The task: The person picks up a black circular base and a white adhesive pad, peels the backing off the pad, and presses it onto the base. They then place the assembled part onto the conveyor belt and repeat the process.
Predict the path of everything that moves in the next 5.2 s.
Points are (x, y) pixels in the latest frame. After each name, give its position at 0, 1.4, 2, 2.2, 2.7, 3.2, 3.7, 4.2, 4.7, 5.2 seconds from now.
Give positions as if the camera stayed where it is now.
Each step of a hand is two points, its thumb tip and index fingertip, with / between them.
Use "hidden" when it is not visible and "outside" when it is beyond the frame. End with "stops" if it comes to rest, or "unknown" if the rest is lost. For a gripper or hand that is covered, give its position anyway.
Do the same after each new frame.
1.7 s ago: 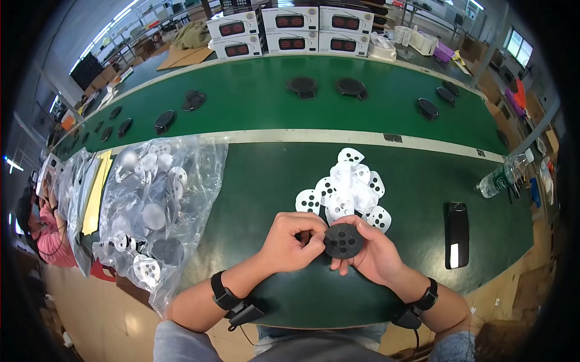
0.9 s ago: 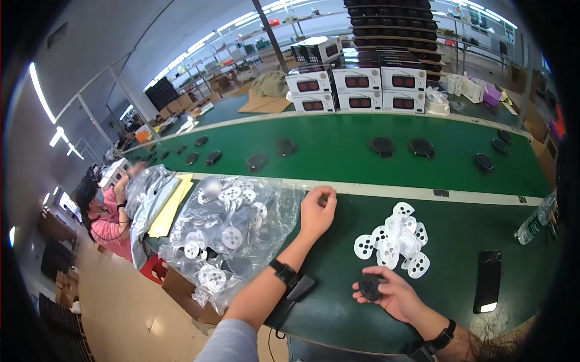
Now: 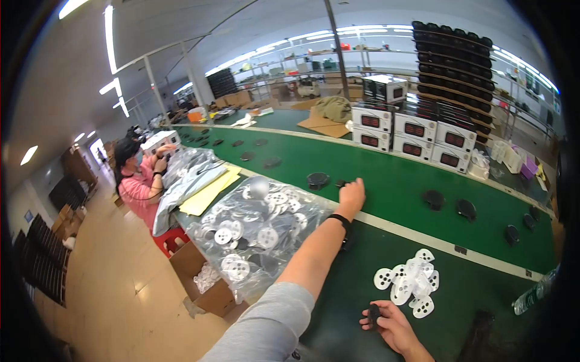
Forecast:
black round adhesive pad: (373, 316) (410, 306) (409, 308) (410, 304) (409, 302) (408, 301) (406, 300) (406, 301) (400, 300) (396, 298)
black circular base: (343, 184) (382, 265) (383, 269) (385, 270) (389, 278) (388, 283) (391, 290) stops
left hand: (363, 193)/(356, 186) (376, 275)/(381, 248) (381, 279)/(388, 269) (383, 293)/(393, 267) (379, 304)/(394, 278) (380, 308)/(397, 281) (380, 310)/(396, 282) stops
right hand: (378, 321)/(373, 304) (417, 309)/(408, 296) (411, 308)/(408, 293) (412, 306)/(409, 291) (405, 307)/(414, 287) (409, 302)/(415, 287) (408, 301)/(414, 287) (407, 302)/(414, 288) (399, 309)/(410, 292) (392, 312)/(399, 297)

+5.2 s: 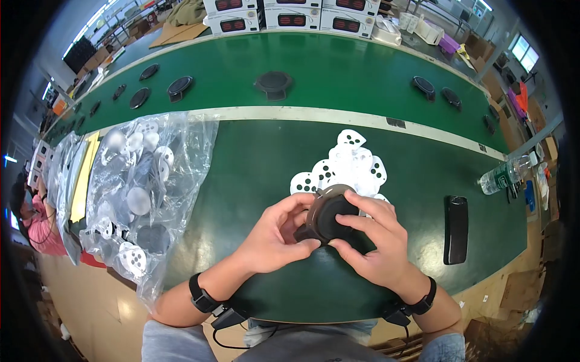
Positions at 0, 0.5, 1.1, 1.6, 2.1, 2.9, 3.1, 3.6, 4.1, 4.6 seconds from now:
black round adhesive pad: (336, 218) (341, 234) (353, 241) (466, 146) (471, 146) (466, 97) stops
black circular base: (332, 214) (345, 230) (353, 238) (466, 147) (470, 148) (466, 98) stops
black round adhesive pad: hidden hidden hidden hidden hidden hidden hidden (148, 220) (131, 238) (317, 184)
white perforated backing paper: hidden hidden hidden hidden hidden hidden hidden (148, 220) (131, 238) (317, 184)
left hand: (318, 248)/(321, 201) (326, 248)/(325, 211) (325, 230)/(333, 220) (324, 234)/(328, 231) (150, 230)/(146, 227) (152, 226)/(138, 202) (145, 214)/(134, 191) (147, 240)/(135, 218) (125, 244)/(121, 239) (302, 193)/(301, 176)
right hand: (340, 243)/(343, 221) (354, 233)/(359, 205) (364, 218)/(353, 223) (422, 174)/(406, 153) (440, 145)/(445, 143) (425, 144)/(420, 140) (423, 146)/(416, 145) (418, 148)/(413, 148) (420, 148)/(415, 148) (351, 235)/(355, 224)

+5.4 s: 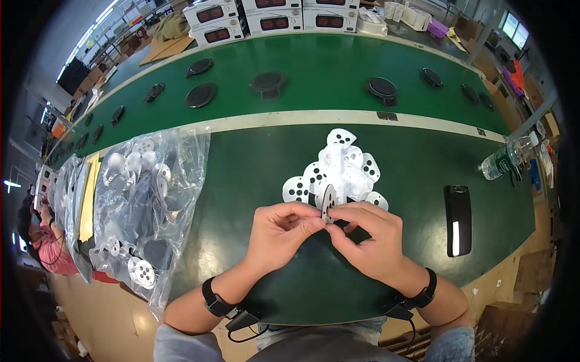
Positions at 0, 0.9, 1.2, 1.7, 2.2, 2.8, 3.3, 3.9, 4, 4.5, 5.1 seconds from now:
black round adhesive pad: (327, 203) (325, 200) (326, 203) (332, 205) (329, 203) (328, 203) (328, 202) (331, 209) (334, 210) (304, 191) (327, 243)
white perforated backing paper: (329, 203) (326, 200) (328, 203) (333, 206) (331, 205) (330, 205) (330, 205) (335, 213) (337, 220) (360, 176) hidden
left hand: (319, 221)/(321, 217) (322, 223)/(325, 215) (323, 226)/(326, 219) (326, 229)/(329, 220) (324, 228)/(328, 218) (324, 227)/(325, 216) (323, 226)/(325, 217) (332, 235)/(331, 224) (327, 231)/(325, 223) (280, 195)/(280, 189) (305, 227)/(314, 223)
right hand: (334, 227)/(334, 213) (337, 219)/(333, 208) (337, 225)/(335, 212) (343, 224)/(342, 215) (341, 225)/(340, 216) (340, 225)/(339, 216) (340, 225)/(340, 217) (344, 232)/(350, 228) (345, 231)/(351, 227) (371, 192)/(379, 187) (343, 250)/(326, 240)

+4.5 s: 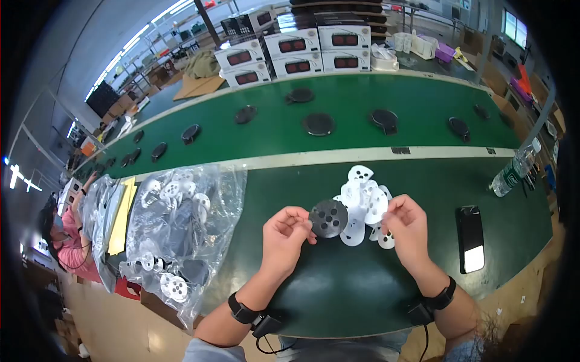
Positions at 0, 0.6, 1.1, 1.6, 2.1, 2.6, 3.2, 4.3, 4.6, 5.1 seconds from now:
black round adhesive pad: (328, 218) (346, 259) (325, 276) (326, 276) (360, 243) (323, 275) (343, 253) (339, 256) stops
black circular base: (246, 115) (246, 115) (246, 115) (279, 106) (365, 245) (287, 164) (280, 124) stops
left hand: (309, 222)/(309, 216) (329, 247)/(336, 243) (274, 129)/(266, 117) (264, 107)/(266, 111) (296, 218)/(303, 190) (286, 166)/(286, 158) (300, 218)/(308, 218) (316, 239)/(320, 242) (320, 250)/(321, 248) (318, 252)/(320, 251)
right hand: (383, 217)/(390, 213) (358, 263)/(345, 256) (329, 290)/(329, 281) (330, 287)/(328, 277) (360, 265)/(362, 239) (328, 293)/(326, 275) (355, 236)/(334, 250) (357, 249)/(339, 250) stops

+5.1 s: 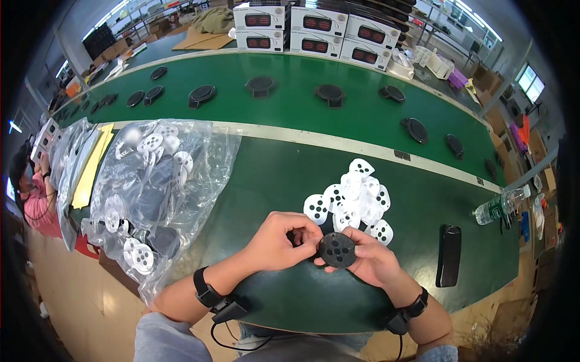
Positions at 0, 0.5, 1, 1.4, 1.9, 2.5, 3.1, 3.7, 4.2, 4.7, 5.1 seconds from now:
left hand: (313, 241)/(316, 240) (313, 241)/(315, 240) (311, 244)/(315, 243) (310, 243)/(315, 242) (312, 245)/(317, 243) (311, 245)/(316, 244) (311, 244)/(319, 242) (315, 244)/(319, 243) (314, 243)/(321, 240) (310, 231)/(318, 226) (310, 228)/(312, 224)
right hand: (356, 245)/(338, 246) (355, 246)/(337, 247) (356, 246)/(337, 247) (355, 245)/(338, 247) (355, 246)/(338, 247) (356, 245)/(338, 246) (355, 244)/(338, 245) (353, 246)/(341, 246) (353, 241)/(338, 244) (348, 241)/(323, 232) (350, 245)/(326, 236)

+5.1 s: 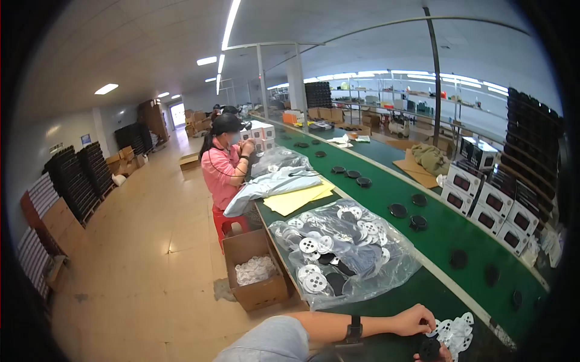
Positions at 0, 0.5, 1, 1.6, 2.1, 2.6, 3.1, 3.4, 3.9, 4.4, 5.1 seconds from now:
left hand: (428, 331)/(430, 330) (432, 329)/(418, 327) (428, 326)/(431, 323) (425, 326)/(432, 323) (423, 329)/(431, 326) (422, 327)/(429, 325) (421, 327)/(429, 325) (423, 326)/(430, 324) (423, 325)/(428, 324) stops

